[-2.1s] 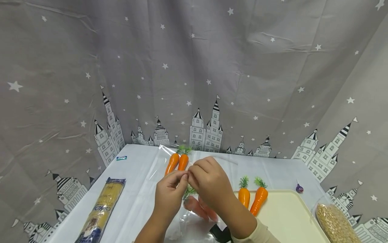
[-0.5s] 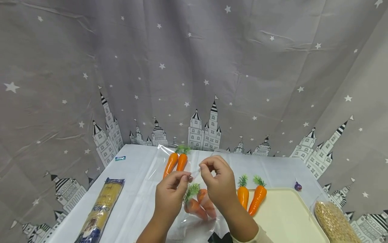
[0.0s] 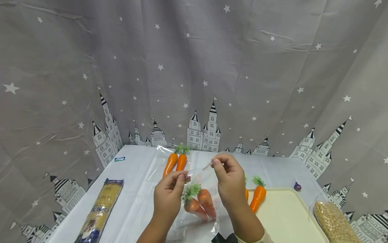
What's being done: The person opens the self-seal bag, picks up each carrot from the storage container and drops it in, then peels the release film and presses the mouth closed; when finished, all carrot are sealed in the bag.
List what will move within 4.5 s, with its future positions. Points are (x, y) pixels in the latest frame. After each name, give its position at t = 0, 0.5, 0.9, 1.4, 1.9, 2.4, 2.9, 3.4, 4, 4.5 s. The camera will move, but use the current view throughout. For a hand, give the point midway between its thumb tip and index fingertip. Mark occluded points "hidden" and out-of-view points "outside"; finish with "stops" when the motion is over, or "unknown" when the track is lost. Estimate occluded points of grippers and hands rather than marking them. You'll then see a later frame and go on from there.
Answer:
thin release film strip: (207, 167) (214, 165) (222, 163) (232, 162) (247, 163) (255, 167) (257, 167) (287, 178) (297, 181) (299, 178)
left hand: (179, 174) (177, 173) (175, 172) (175, 171) (174, 171) (173, 172) stops
right hand: (206, 160) (221, 156) (234, 154) (248, 152) (267, 153) (287, 158) (304, 158) (309, 157) (303, 161) (296, 164)

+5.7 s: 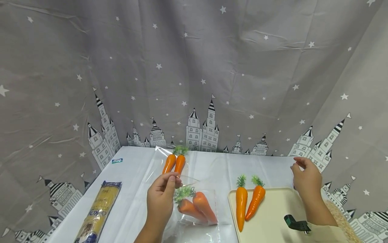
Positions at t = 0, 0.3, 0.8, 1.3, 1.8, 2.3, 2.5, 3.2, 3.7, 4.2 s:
right hand: (288, 160) (285, 161) (290, 160) (281, 154) (238, 166) (216, 171) (217, 171) (221, 171) (223, 169) (224, 169)

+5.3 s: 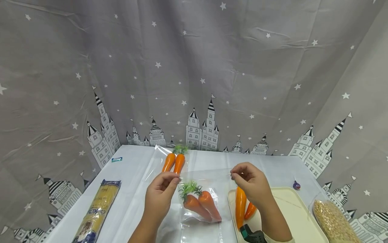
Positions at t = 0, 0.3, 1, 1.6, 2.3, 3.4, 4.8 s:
left hand: (171, 177) (171, 176) (170, 176) (172, 177) (174, 179) (171, 178) (178, 183)
right hand: (226, 172) (227, 169) (225, 171) (207, 171) (176, 183) (196, 186) (218, 188)

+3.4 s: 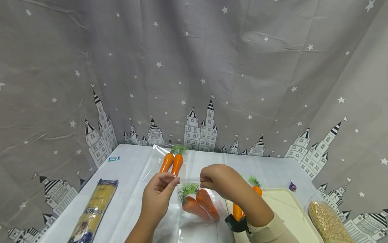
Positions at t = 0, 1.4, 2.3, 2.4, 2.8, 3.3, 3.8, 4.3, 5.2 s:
clear self-seal bag with two carrots: (200, 205) (202, 204) (203, 204) (203, 203) (203, 200) (202, 196) (203, 188) (204, 165) (206, 166)
left hand: (170, 178) (176, 183) (190, 204) (189, 203) (187, 200) (185, 196) (188, 188) (191, 163) (193, 162)
right hand: (195, 186) (216, 188) (208, 197) (207, 199) (204, 204) (203, 199) (203, 192) (204, 170) (205, 170)

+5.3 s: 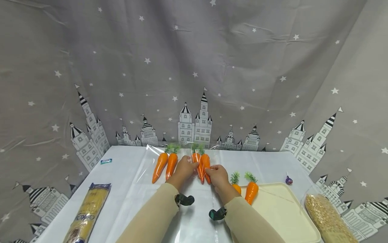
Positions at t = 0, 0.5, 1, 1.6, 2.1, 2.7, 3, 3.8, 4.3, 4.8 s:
orange toy carrot: (237, 190) (237, 190) (237, 190) (237, 190) (237, 190) (239, 196) stops
left hand: (187, 160) (185, 159) (183, 156) (187, 173) (188, 201) (193, 219) (194, 220) (193, 220) (190, 218) (188, 217)
right hand: (201, 168) (201, 171) (205, 171) (208, 182) (207, 207) (202, 223) stops

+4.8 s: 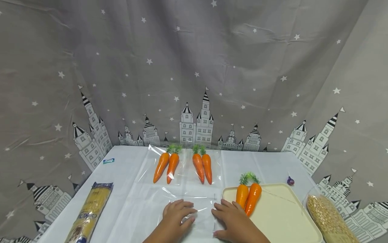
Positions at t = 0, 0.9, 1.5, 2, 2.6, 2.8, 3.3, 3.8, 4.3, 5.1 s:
orange toy carrot: (253, 196) (253, 196) (253, 196) (254, 198) (254, 200) (257, 199) (259, 200) (259, 200) (259, 200) (259, 204)
right hand: (203, 224) (227, 197) (257, 186) (250, 189) (250, 194) (255, 195) (272, 195) (263, 190) (255, 195) (256, 202)

